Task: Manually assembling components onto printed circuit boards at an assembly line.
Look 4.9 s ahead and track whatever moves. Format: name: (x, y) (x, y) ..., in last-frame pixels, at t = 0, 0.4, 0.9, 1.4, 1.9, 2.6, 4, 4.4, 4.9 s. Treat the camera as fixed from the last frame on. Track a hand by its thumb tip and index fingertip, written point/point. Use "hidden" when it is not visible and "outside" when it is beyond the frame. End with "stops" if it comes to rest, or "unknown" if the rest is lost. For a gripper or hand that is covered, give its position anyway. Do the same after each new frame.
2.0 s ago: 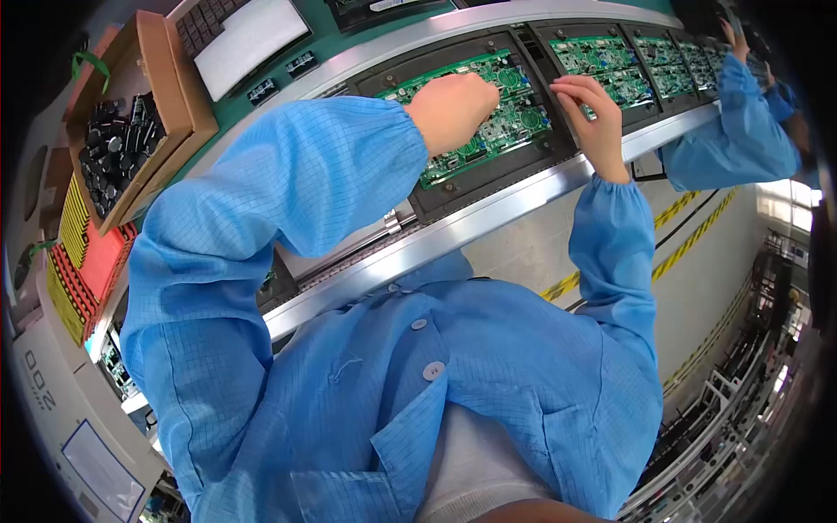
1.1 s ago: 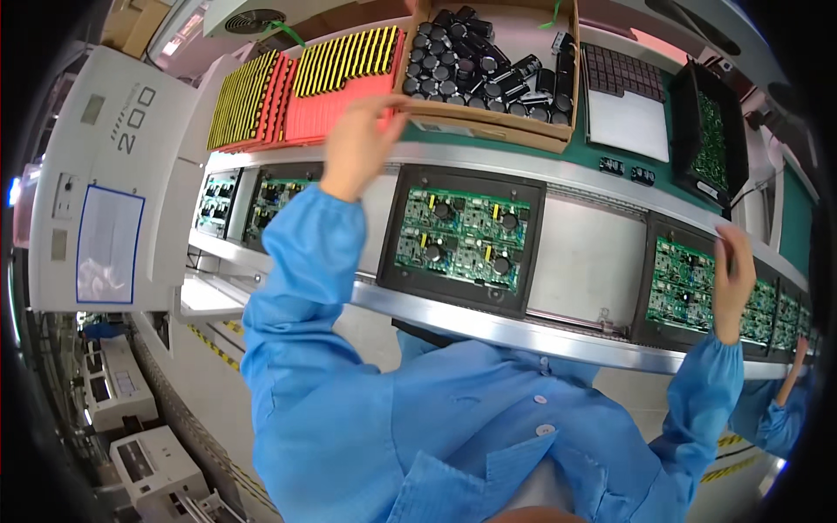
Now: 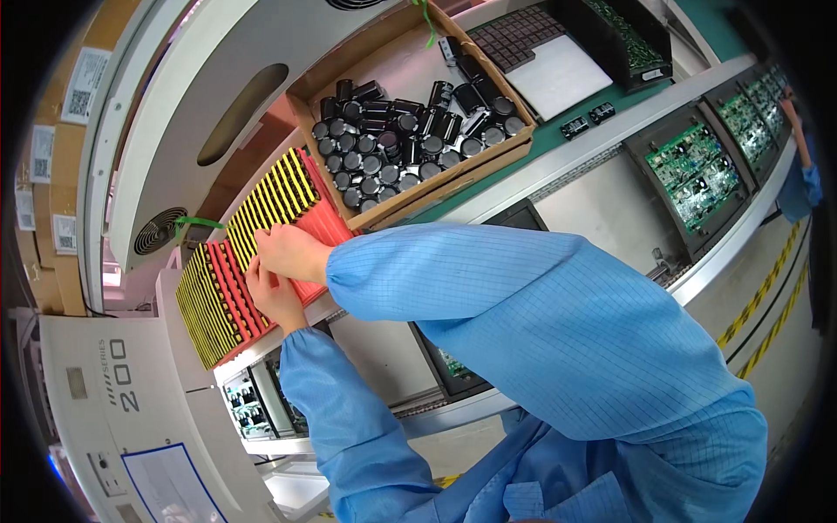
yellow box capacitor: hidden hidden hidden (459, 187) (651, 158) (653, 161) (664, 162) stops
yellow box capacitor: hidden hidden hidden (464, 199) (648, 159) hidden (679, 201) (680, 199) (692, 203)
yellow box capacitor: hidden hidden (385, 212) (708, 132) (691, 137) (689, 139) (699, 142) stops
yellow box capacitor: hidden hidden (396, 212) (713, 132) (696, 136) (693, 138) (712, 175) (712, 172) (719, 176)
left hand: (278, 263)/(265, 252) (271, 265)/(258, 256) (267, 256)/(258, 244) (466, 200)/(450, 172) (652, 167)/(647, 153) (652, 170)/(650, 157) (673, 208)/(676, 196) (671, 204)/(675, 199) (634, 187)/(641, 178)
right hand: (277, 257)/(278, 253) (275, 254)/(275, 249) (405, 214)/(377, 199) (706, 139)/(700, 121) (687, 141)/(682, 127) (686, 143)/(680, 128) (712, 181)/(708, 167) (712, 179)/(709, 164) (727, 166)/(720, 149)

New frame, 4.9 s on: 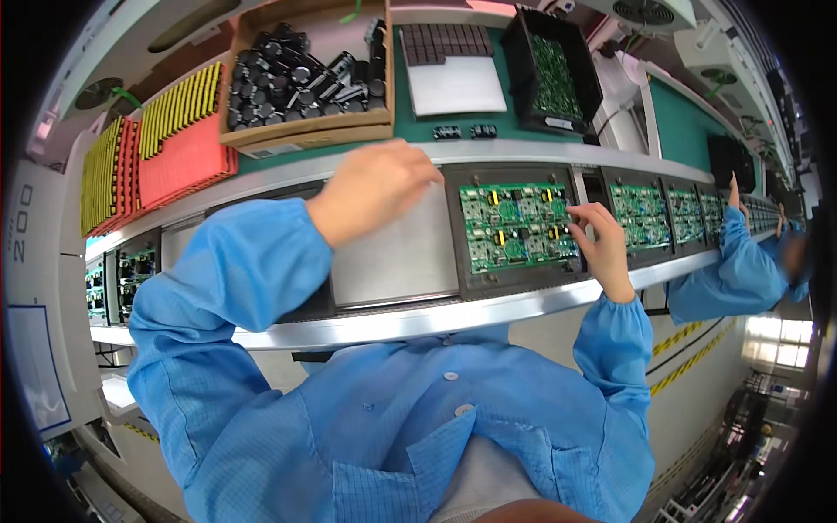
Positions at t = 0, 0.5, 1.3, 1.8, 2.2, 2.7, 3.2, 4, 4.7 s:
black cylindrical capacitor: hidden hidden (332, 57) (521, 185) (504, 196) (498, 201) stops
black cylindrical capacitor: hidden (359, 70) (441, 45) (591, 192) (568, 196) (558, 198) (546, 205) (552, 208) (552, 197)
left hand: (422, 193)/(434, 189) (314, 80)/(316, 60) (353, 68)/(349, 41) (516, 197)/(531, 180) (497, 209)/(510, 192) (481, 212)/(499, 198) (477, 215)/(493, 196) (424, 116)/(431, 104) (336, 38)/(333, 22)
right hand: (573, 229)/(571, 211) (377, 80)/(358, 57) (450, 51)/(446, 32) (592, 198)/(596, 179) (568, 202)/(572, 184) (548, 211)/(550, 192) (538, 219)/(538, 201) (554, 220)/(548, 198) (552, 212)/(543, 190)

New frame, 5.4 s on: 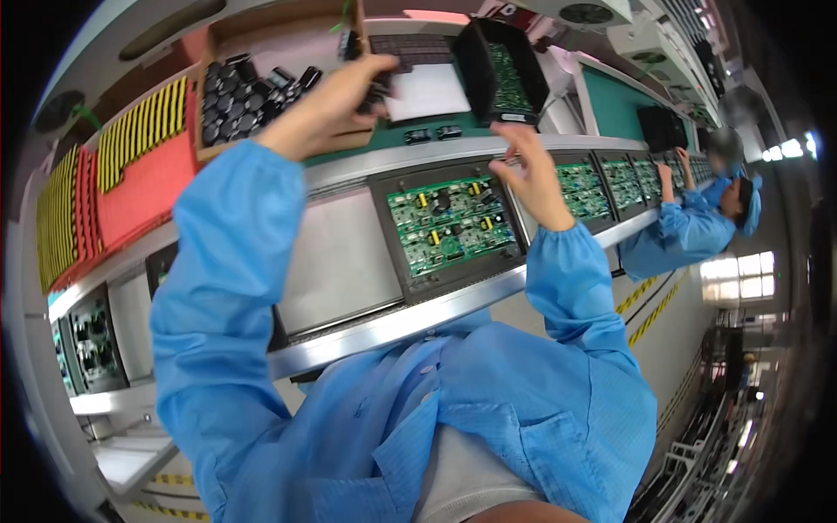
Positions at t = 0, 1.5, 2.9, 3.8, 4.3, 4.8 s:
black cylindrical capacitor: (370, 99) (437, 242) stops
black cylindrical capacitor: (382, 85) (498, 223) stops
left hand: (370, 65)/(371, 72) (436, 256)/(443, 230) (399, 228)/(407, 218) (419, 219)/(430, 210) (504, 110)/(505, 110) (497, 82)/(495, 81)
right hand: (487, 171)/(486, 131) (494, 230)/(493, 214) (488, 239)/(486, 218) (546, 131)/(545, 119) (509, 75)/(508, 73) (596, 113)/(596, 110)

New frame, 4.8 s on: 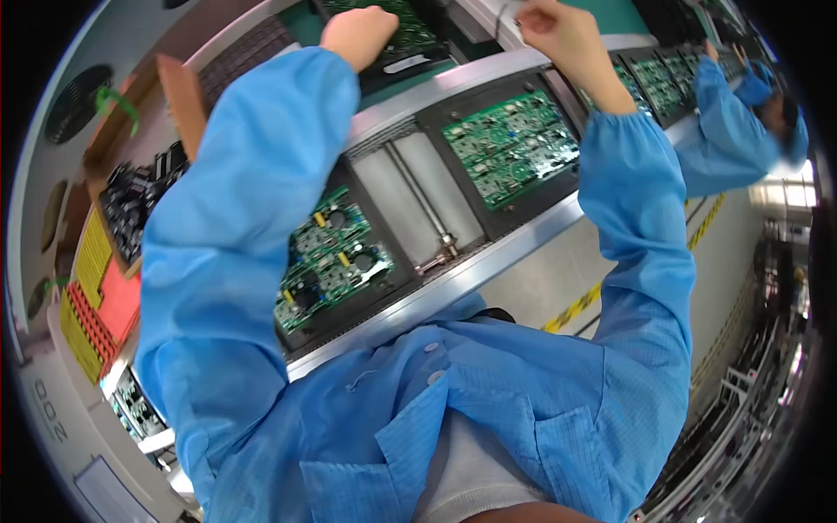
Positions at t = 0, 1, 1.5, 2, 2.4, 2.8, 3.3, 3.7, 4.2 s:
small green component: (521, 22) (562, 140) (569, 131) (575, 130) hidden hidden hidden hidden hidden
small dark box components: hidden hidden hidden hidden hidden hidden hidden (278, 47) (540, 86)
left hand: (372, 35)/(372, 35) (455, 56)/(464, 47) (484, 171)/(498, 170) (481, 171)/(495, 170) (486, 173)/(492, 170) (436, 143)/(455, 130) (258, 73)/(259, 68) (260, 67)/(262, 65) (432, 101)/(437, 85)
right hand: (526, 27)/(525, 22) (562, 144)/(565, 133) (573, 135)/(576, 132) (581, 131)/(581, 125) (577, 131)/(578, 123) (574, 125)/(572, 116) (287, 76)/(269, 60) (284, 61)/(275, 56) (542, 89)/(535, 74)

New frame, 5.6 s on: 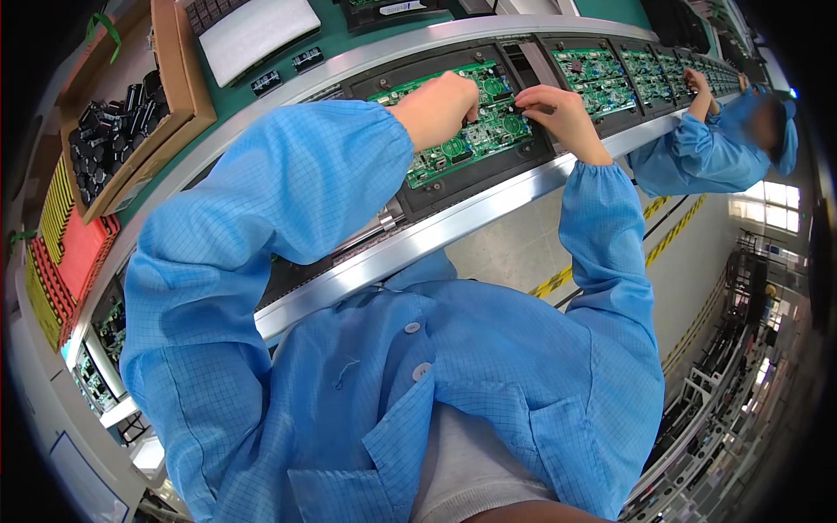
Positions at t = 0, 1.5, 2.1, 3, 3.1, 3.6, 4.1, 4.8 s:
yellow box capacitor: hidden hidden hidden (139, 80) (274, 11) (479, 64) (460, 83) (450, 78)
yellow box capacitor: hidden hidden hidden hidden hidden (498, 65) (475, 83) (479, 127)
yellow box capacitor: hidden hidden hidden hidden hidden (208, 66) (382, 105) (381, 109)
yellow box capacitor: hidden hidden hidden hidden hidden (172, 97) (369, 106) (386, 128)
left hand: (455, 119)/(469, 116) (70, 224)/(71, 209) (69, 220)/(68, 214) (59, 235)/(54, 228) (52, 232)/(54, 222) (206, 86)/(202, 56) (380, 114)/(379, 99) (375, 117)/(378, 102)
right hand: (526, 111)/(520, 100) (186, 98)/(167, 89) (72, 215)/(68, 212) (164, 70)/(136, 72) (285, 14)/(261, 0) (481, 70)/(475, 49) (463, 84)/(456, 68) (483, 133)/(479, 114)

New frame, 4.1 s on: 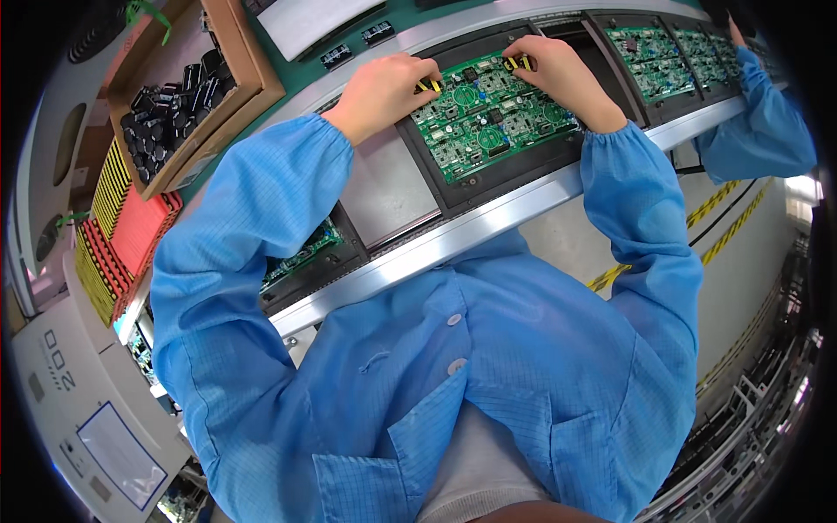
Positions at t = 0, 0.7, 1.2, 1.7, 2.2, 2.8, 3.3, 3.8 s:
yellow box capacitor: (527, 63) (533, 107) (532, 103) (528, 97) stops
yellow box capacitor: (422, 86) (440, 107) (455, 125) (462, 130) (448, 137) stops
black cylindrical capacitor: hidden hidden hidden hidden hidden (186, 81) (391, 59) (452, 81)
black cylindrical capacitor: hidden hidden hidden hidden hidden (198, 62) (484, 3) (525, 61)
left hand: (434, 94)/(432, 80) (430, 97)/(431, 83) (451, 139)/(461, 125) (454, 139)/(462, 128) (257, 86)/(269, 65) (196, 79)/(180, 74) (391, 78)/(394, 43) (448, 96)/(460, 72)
right hand: (515, 64)/(506, 48) (538, 113)/(533, 94) (537, 109)/(534, 94) (541, 81)/(537, 66) (314, 38)/(285, 24) (215, 46)/(204, 44) (481, 15)/outside (533, 70)/(518, 50)

